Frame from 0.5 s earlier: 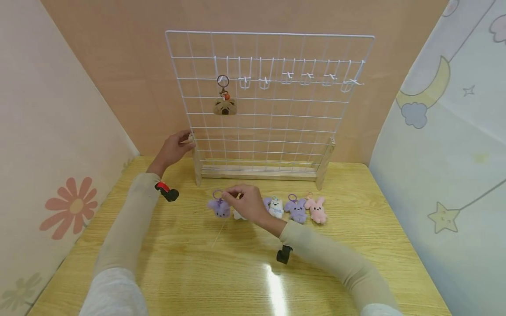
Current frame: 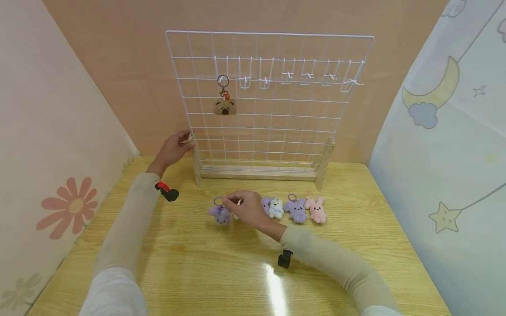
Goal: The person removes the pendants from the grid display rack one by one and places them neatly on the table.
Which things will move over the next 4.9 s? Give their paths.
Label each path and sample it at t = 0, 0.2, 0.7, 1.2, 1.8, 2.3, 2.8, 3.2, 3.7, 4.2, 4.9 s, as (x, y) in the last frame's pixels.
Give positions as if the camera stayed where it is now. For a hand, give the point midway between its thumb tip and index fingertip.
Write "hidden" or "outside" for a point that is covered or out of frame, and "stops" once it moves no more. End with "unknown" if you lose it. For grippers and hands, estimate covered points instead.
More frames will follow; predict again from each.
right hand: (225, 203) (226, 203) (227, 196) (228, 192) (231, 192) (231, 194) (230, 195) (230, 189) (229, 168) (229, 141) (234, 93)

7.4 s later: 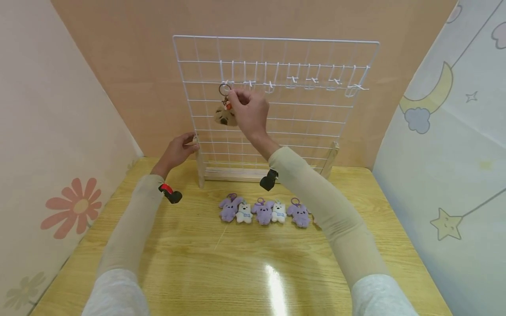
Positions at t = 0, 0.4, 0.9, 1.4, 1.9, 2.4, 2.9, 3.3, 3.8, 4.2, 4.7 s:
brown plush capybara keychain: (226, 115) (227, 117) (226, 129) (223, 149) (219, 169) (213, 183) (209, 197) (206, 207) (204, 217) stops
right hand: (231, 91) (232, 93) (230, 108) (225, 129) (221, 151) (216, 169) (212, 185) (208, 195) (207, 206) (207, 207) (212, 200)

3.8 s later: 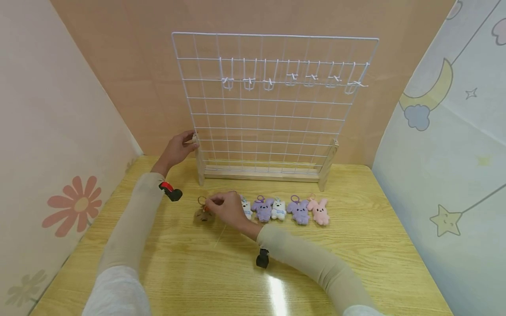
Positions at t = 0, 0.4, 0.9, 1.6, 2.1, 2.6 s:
right hand: (207, 203) (207, 204) (212, 197) (214, 192) (215, 194) (218, 190)

